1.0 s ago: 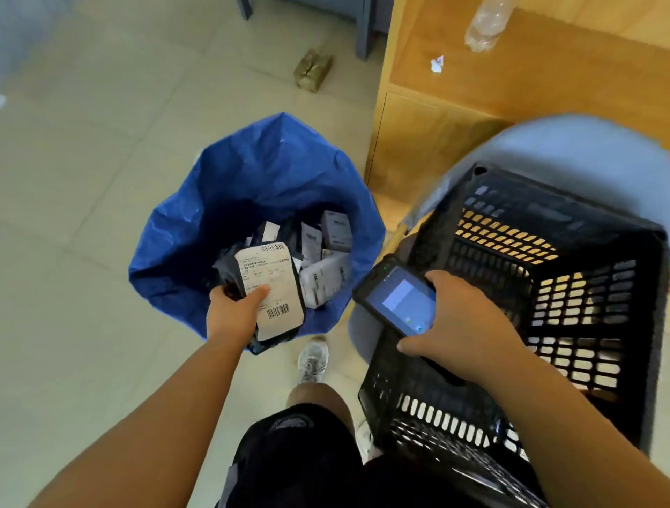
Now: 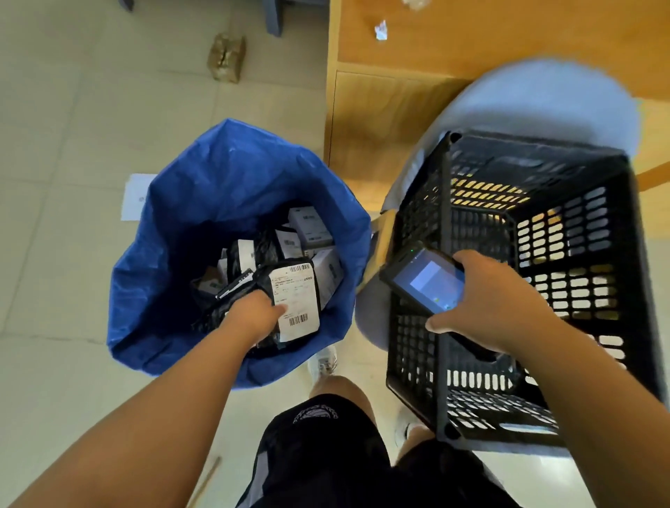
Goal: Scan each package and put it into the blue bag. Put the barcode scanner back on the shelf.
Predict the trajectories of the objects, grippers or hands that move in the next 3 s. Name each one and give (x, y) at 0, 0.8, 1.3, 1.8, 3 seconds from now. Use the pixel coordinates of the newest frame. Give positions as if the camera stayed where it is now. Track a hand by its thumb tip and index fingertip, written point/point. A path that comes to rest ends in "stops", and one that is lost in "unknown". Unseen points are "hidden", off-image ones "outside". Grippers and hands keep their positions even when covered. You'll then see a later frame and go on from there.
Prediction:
black package with white label: (287, 303) (461, 441) hidden hidden hidden
black handheld barcode scanner: (442, 297) outside outside hidden outside
left hand: (283, 304)/(269, 313) (621, 379)/(581, 377) outside outside outside
right hand: (422, 324)/(448, 263) outside outside unknown

